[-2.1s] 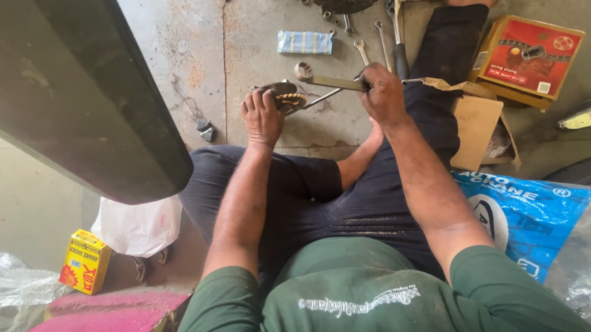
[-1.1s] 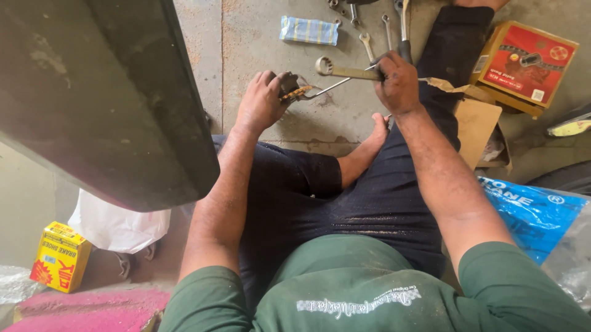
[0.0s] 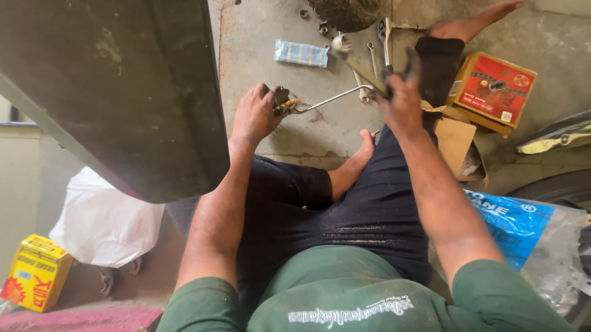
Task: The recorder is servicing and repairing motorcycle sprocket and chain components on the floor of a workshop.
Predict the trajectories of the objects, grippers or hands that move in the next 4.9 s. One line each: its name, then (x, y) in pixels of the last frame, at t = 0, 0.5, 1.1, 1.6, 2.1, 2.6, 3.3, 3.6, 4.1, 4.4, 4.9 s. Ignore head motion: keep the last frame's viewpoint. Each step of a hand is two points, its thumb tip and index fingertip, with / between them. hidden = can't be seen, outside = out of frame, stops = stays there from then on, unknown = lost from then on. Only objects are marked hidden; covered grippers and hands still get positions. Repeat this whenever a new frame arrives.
gold sprocket with black hub: (284, 103) (281, 105) (282, 105) (278, 107) (273, 116) (275, 112) (277, 111) (277, 111) (275, 113) (290, 107) (288, 102)
large ring spanner: (364, 71) (306, 99) (303, 109) (314, 92) (302, 104) (288, 119) (363, 130) (557, 209) (478, 127) (446, 95) (579, 199)
slim offset ring spanner: (334, 97) (317, 111) (351, 95) (350, 97) (337, 94) (339, 96) (323, 99) (329, 95) (327, 95) (343, 93) (340, 86)
left hand: (285, 113)/(276, 86) (286, 118)/(280, 91) (275, 108)/(268, 95) (269, 118)/(259, 94) (259, 131)/(258, 94) (285, 126)/(268, 104) (284, 123)/(263, 104) (284, 122)/(268, 102) (287, 122)/(275, 101) (296, 120)/(278, 97) (298, 109)/(279, 93)
right hand: (367, 92)/(384, 84) (325, 117)/(330, 114) (329, 111)/(335, 109) (326, 108)/(340, 104) (312, 112)/(321, 108) (313, 114)/(317, 112) (361, 149)/(363, 155) (472, 158)/(445, 160) (423, 132)/(429, 115) (419, 156)/(409, 145) (508, 187)/(505, 162)

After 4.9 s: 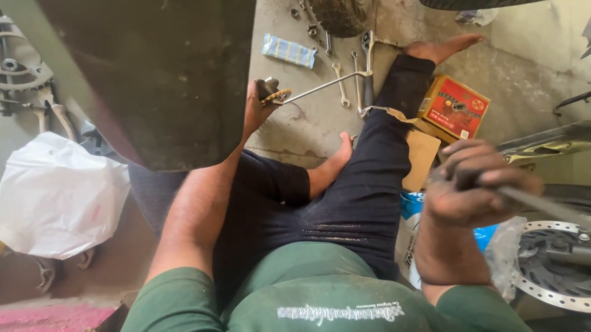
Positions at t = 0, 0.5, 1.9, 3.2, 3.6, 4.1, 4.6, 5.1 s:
gold sprocket with black hub: (271, 94) (272, 92) (267, 91) (269, 105) (277, 108) (272, 100) (280, 97) (278, 91)
large ring spanner: (531, 199) (383, 85) (517, 178) (371, 86) (362, 89) (348, 91) (348, 89) (333, 93)
slim offset ring spanner: (323, 87) (322, 77) (318, 81) (334, 109) (333, 105) (329, 99) (325, 98) (325, 94)
left hand: (280, 103)/(263, 83) (281, 104)/(266, 83) (273, 103)/(255, 82) (266, 115)/(260, 81) (271, 125)/(270, 87) (264, 112)/(265, 84) (270, 116)/(271, 76) (286, 112)/(267, 77)
right hand: (475, 186)/(475, 165) (387, 130)/(384, 130) (456, 163)/(450, 149) (326, 110)/(335, 115) (321, 108)/(330, 114) (317, 104)/(326, 114) (310, 99)/(313, 97) (310, 100)/(314, 97)

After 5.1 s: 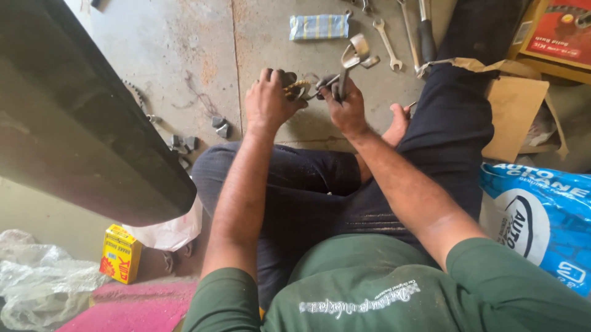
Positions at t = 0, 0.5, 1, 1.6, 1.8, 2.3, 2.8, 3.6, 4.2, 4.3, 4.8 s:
gold sprocket with black hub: (292, 89) (284, 94) (283, 95) (296, 99) (290, 97) (290, 95) (288, 98) (294, 101) (292, 102) (293, 100) (297, 100)
large ring spanner: (345, 74) (377, 60) (371, 56) (384, 78) (382, 75) (376, 65) (381, 70) (344, 50) (457, 76) (362, 96) (572, 187)
slim offset ring spanner: (337, 77) (343, 77) (334, 66) (349, 83) (343, 73) (340, 83) (338, 74) (341, 88) (340, 79) (340, 79) (340, 74)
left hand: (305, 108)/(277, 79) (296, 103)/(270, 84) (292, 103)/(267, 84) (305, 110)/(278, 88) (301, 108)/(274, 91) (301, 108)/(273, 92) (297, 107)/(271, 92) (300, 118)/(277, 99) (298, 115)/(278, 98) (301, 116)/(283, 99) (304, 109)/(282, 93)
right hand: (322, 90)/(325, 85) (330, 83)/(343, 90) (348, 88)/(353, 94) (399, 107)/(407, 110) (461, 103)/(465, 108) (392, 107)/(394, 109) (354, 103)/(357, 105) (330, 91)/(337, 90) (402, 128)/(404, 127) (386, 121)/(388, 123) (576, 206)/(545, 154)

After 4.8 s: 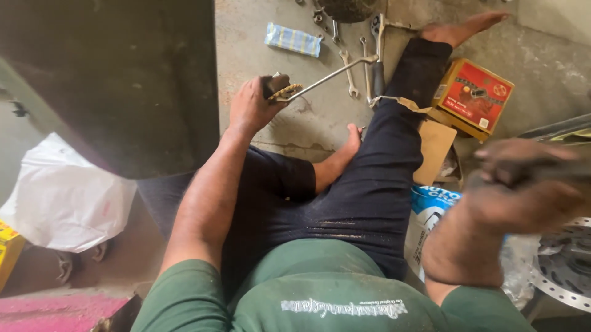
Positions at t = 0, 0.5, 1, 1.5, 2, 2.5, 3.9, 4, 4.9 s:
gold sprocket with black hub: (281, 90) (283, 88) (284, 87) (280, 89) (271, 86) (269, 86) (266, 88) (266, 88) (266, 93)
large ring spanner: (549, 172) (398, 71) (352, 103) (557, 177) (437, 106) (370, 67) (362, 75) (422, 69) (352, 71)
slim offset ring spanner: (328, 78) (333, 78) (325, 76) (327, 79) (315, 77) hidden (310, 79) (308, 81) (308, 90)
left hand: (285, 102)/(268, 79) (288, 104)/(269, 83) (288, 100)/(269, 79) (283, 101)/(265, 76) (276, 100)/(257, 76) (275, 103)/(260, 79) (270, 102)/(253, 80) stops
right hand: (557, 181)/(527, 152) (399, 115)/(396, 121) (367, 127)/(371, 129) (434, 120)/(423, 117) (456, 105)/(442, 112) (371, 107)/(365, 117) (366, 112)/(360, 126) (419, 96)/(406, 110) (319, 89)/(323, 92)

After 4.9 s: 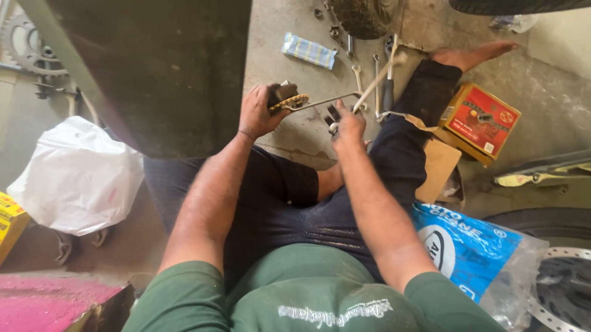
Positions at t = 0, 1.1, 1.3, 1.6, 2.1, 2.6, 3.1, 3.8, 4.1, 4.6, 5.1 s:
gold sprocket with black hub: (286, 99) (284, 105) (286, 102) (287, 101) (268, 107) (271, 106) (287, 106) (304, 106) (292, 110) (284, 106) (283, 112)
large ring spanner: (372, 87) (395, 89) (397, 89) (397, 91) (392, 101) (419, 91) (422, 127) (435, 115) (478, 126) (402, 96) (384, 119)
slim offset ring spanner: (328, 101) (341, 105) (339, 102) (344, 100) (341, 102) (344, 87) (344, 95) (354, 92) (361, 97) (350, 96) (345, 109)
left hand: (289, 111)/(277, 85) (272, 117)/(281, 81) (279, 122)/(279, 81) (270, 107)/(272, 83) (284, 107)/(278, 91) (286, 98)/(283, 89) (288, 102)/(285, 97) (309, 109)/(296, 91) (310, 99)/(301, 95) (306, 99)/(294, 96) (301, 104)/(294, 97)
right hand: (338, 100)/(341, 104) (348, 100)/(357, 105) (347, 98)/(355, 104) (341, 100)/(349, 109) (341, 99)/(348, 109) (393, 129)/(393, 128) (394, 156)/(398, 152) (432, 167)/(428, 164) (449, 176)/(448, 168) (407, 143)/(410, 144) (390, 136)/(394, 141)

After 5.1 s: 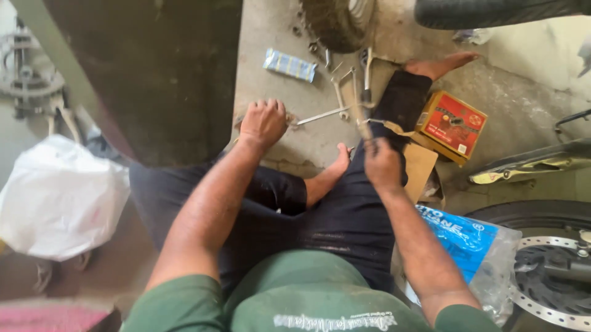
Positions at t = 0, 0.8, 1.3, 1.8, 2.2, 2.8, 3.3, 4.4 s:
gold sprocket with black hub: (266, 121) (277, 107) (266, 110) (258, 110) (255, 109) (252, 107) (246, 102) (223, 91)
large ring spanner: (362, 122) (420, 99) (374, 94) (331, 90) (375, 89) (338, 119) (329, 109) (308, 109)
slim offset ring spanner: (325, 114) (326, 98) (313, 106) (310, 105) (325, 113) (314, 135) (312, 127) (326, 121)
left hand: (283, 113)/(275, 106) (280, 115)/(266, 105) (270, 115)/(257, 103) (263, 119)/(253, 93) (255, 115)/(244, 94) (227, 91)/(229, 91) (232, 101)/(206, 97) (189, 97)/(184, 95)
right hand: (369, 137)/(372, 142) (410, 146)/(406, 144) (379, 132)/(376, 137) (303, 118)/(309, 115) (330, 103)/(330, 103) (319, 126)/(321, 126) (314, 126)/(316, 124) (301, 128)/(303, 127)

